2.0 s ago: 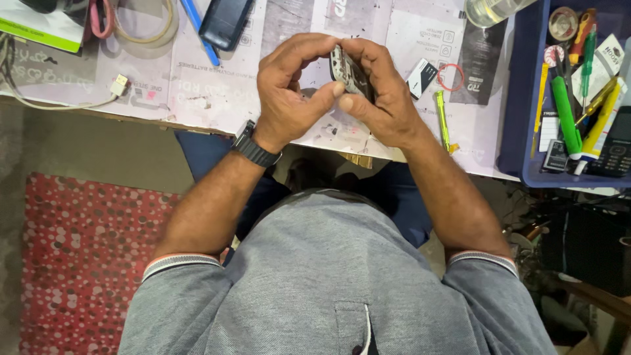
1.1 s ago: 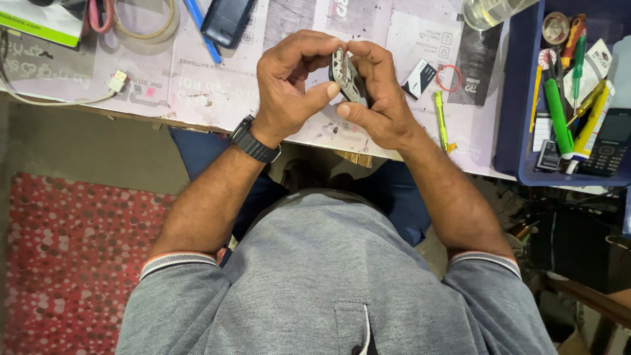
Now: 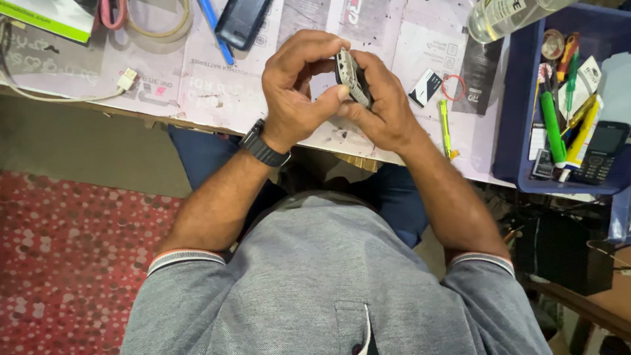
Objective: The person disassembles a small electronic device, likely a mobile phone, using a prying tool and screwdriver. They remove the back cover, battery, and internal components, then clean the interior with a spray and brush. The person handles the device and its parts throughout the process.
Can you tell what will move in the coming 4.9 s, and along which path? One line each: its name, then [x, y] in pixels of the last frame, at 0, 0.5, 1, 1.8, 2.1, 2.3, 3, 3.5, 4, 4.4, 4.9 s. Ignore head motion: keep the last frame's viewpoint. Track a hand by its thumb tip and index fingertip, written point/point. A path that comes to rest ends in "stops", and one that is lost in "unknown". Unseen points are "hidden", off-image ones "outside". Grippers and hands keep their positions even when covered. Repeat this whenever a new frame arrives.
small keypad phone with exposed grey back: [353, 78] [353, 75] [349, 68] [344, 63] [348, 68] [349, 69] [353, 68] [347, 65] [345, 60] stops
left hand: [344, 86]/[339, 42] [343, 82]/[340, 39] [332, 71]/[333, 35] [329, 54]/[328, 27] [331, 58]/[332, 44] [340, 67]/[336, 47] [342, 76]/[344, 53] [332, 53]/[331, 30] [338, 60]/[335, 28] [335, 65]/[332, 31] [332, 70]/[329, 32]
right hand: [338, 108]/[345, 56] [342, 103]/[346, 57] [338, 101]/[338, 53] [343, 90]/[344, 40] [347, 90]/[344, 49] [352, 91]/[345, 51] [359, 90]/[346, 56] [352, 92]/[344, 54] [350, 85]/[343, 49] [354, 90]/[352, 47] [351, 93]/[350, 50]

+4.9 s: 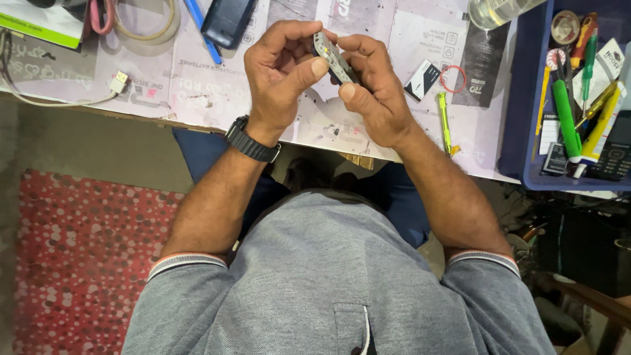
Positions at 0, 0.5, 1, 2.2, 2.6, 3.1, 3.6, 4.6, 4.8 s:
small keypad phone with exposed grey back: [334, 59] [334, 62] [335, 61] [338, 78] [311, 76] [290, 68] [259, 66] [287, 59] [309, 44]
yellow and black Maxo Bond glue packet: [542, 100] [542, 100] [542, 100] [542, 100] [542, 100] [539, 112] [550, 141] [529, 112] [540, 116]
left hand: [324, 66]/[319, 27] [323, 66]/[319, 30] [322, 65]/[318, 29] [321, 58]/[323, 38] [293, 61]/[296, 41] [276, 54]/[277, 34] [237, 50]/[243, 31] [268, 40]/[270, 18] [293, 18]/[295, 1]
right hand: [344, 89]/[343, 44] [343, 91]/[340, 48] [345, 90]/[341, 44] [418, 188]/[441, 187] [629, 196]/outside [516, 135]/[545, 112] [564, 153]/[585, 142] [500, 128]/[526, 96] [514, 125]/[534, 122]

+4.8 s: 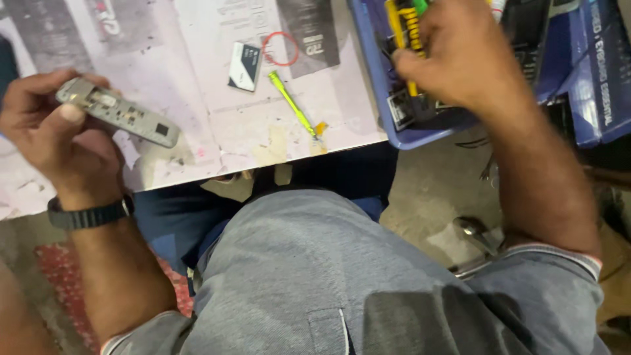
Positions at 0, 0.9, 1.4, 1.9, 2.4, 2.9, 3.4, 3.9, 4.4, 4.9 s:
small keypad phone with exposed grey back: [118, 112] [130, 113] [127, 112] [150, 105] [168, 110] [164, 109] [156, 111] [154, 111] [158, 110] [166, 96]
flat black prying tool: hidden hidden hidden hidden [257, 115] [197, 111] [175, 121] [161, 128] [174, 112] [169, 114]
yellow and black Maxo Bond glue packet: [410, 37] outside stops
left hand: [70, 109]/[68, 87] [87, 113]/[84, 96] [84, 114]/[84, 93] [109, 103]/[108, 79] [150, 103]/[119, 78] [155, 100]/[119, 78] [153, 103]/[106, 80] [154, 100]/[102, 80] [149, 97]/[107, 79] [151, 90]/[120, 61]
right hand: [400, 56]/[423, 39] [418, 34]/[417, 2] outside outside [271, 119]/[243, 117] [191, 125]/[183, 109] [168, 122]/[145, 119] [156, 125]/[125, 124] [164, 111]/[140, 110] [155, 109]/[127, 108]

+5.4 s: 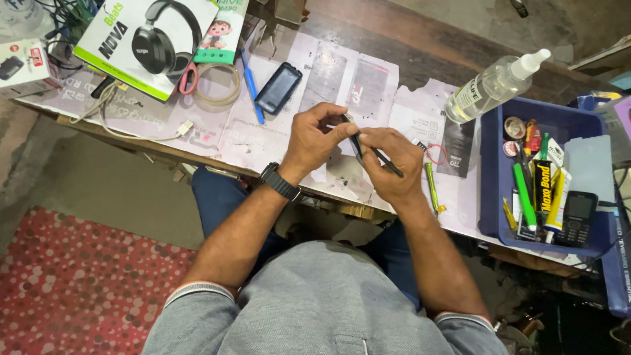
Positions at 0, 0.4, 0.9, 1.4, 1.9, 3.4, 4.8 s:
flat black prying tool: [379, 154] [378, 155] [378, 155] [375, 156] [374, 161] [374, 169] [384, 182]
left hand: [354, 128]/[348, 112] [352, 127]/[348, 114] [348, 126]/[341, 116] [346, 129]/[340, 117] [346, 129]/[341, 120] [346, 132]/[343, 115] [345, 126]/[339, 129]
right hand: [367, 147]/[366, 136] [364, 149]/[365, 138] [367, 148]/[365, 139] [365, 153]/[360, 142] [366, 156]/[363, 145] [368, 163]/[365, 155] [380, 177]/[373, 170]

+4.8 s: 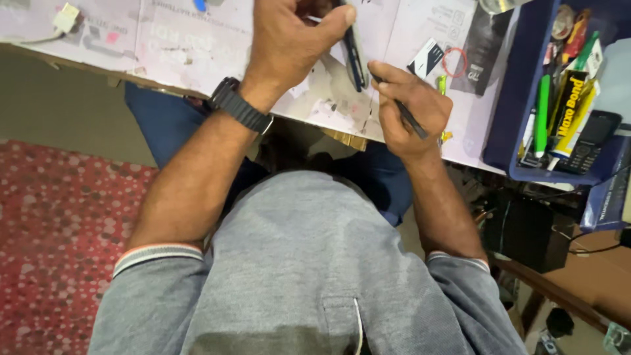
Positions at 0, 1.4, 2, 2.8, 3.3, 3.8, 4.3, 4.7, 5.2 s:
small keypad phone with exposed grey back: [351, 45] [367, 35] [360, 22] [379, 36] [376, 31] [377, 33] [374, 35] [372, 34] [341, 3]
flat black prying tool: [399, 106] hidden [459, 33] [459, 43] [456, 42] [457, 47] [452, 56] [454, 55] [444, 66]
left hand: [352, 13]/[341, 17] outside [372, 55]/outside [381, 67]/[399, 2] [380, 61]/outside [381, 62]/outside [383, 65]/outside [383, 66]/outside outside
right hand: [393, 97]/[386, 88] [385, 56]/[394, 53] outside/[424, 14] [433, 37]/[429, 23] [432, 36]/[424, 24] [432, 38]/[426, 30] [428, 46]/[423, 36] [431, 42]/[426, 33] [421, 63]/[418, 38]

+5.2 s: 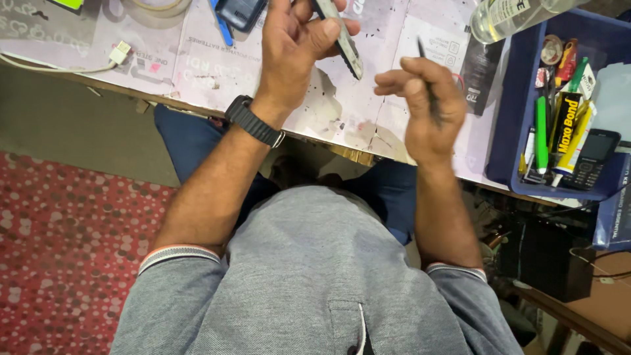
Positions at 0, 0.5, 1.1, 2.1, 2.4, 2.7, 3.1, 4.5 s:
small keypad phone with exposed grey back: [338, 35] [366, 34] [372, 57] [366, 63] [367, 62] [370, 62] [369, 52] [363, 39]
flat black prying tool: [430, 84] [436, 50] [424, 51] [420, 55] [422, 55] [425, 55] [430, 62] hidden
left hand: [332, 27]/outside [355, 47]/outside [375, 87]/[372, 31] [364, 80]/[377, 34] [368, 81]/[375, 36] [374, 88]/[378, 35] [374, 85]/[367, 15] [351, 46]/outside
right hand: [409, 81]/[406, 61] [386, 59]/[418, 20] [374, 76]/[401, 34] [357, 92]/[387, 42] [358, 91]/[391, 42] [361, 90]/[396, 49] [369, 87]/[400, 42] [359, 78]/[392, 39]

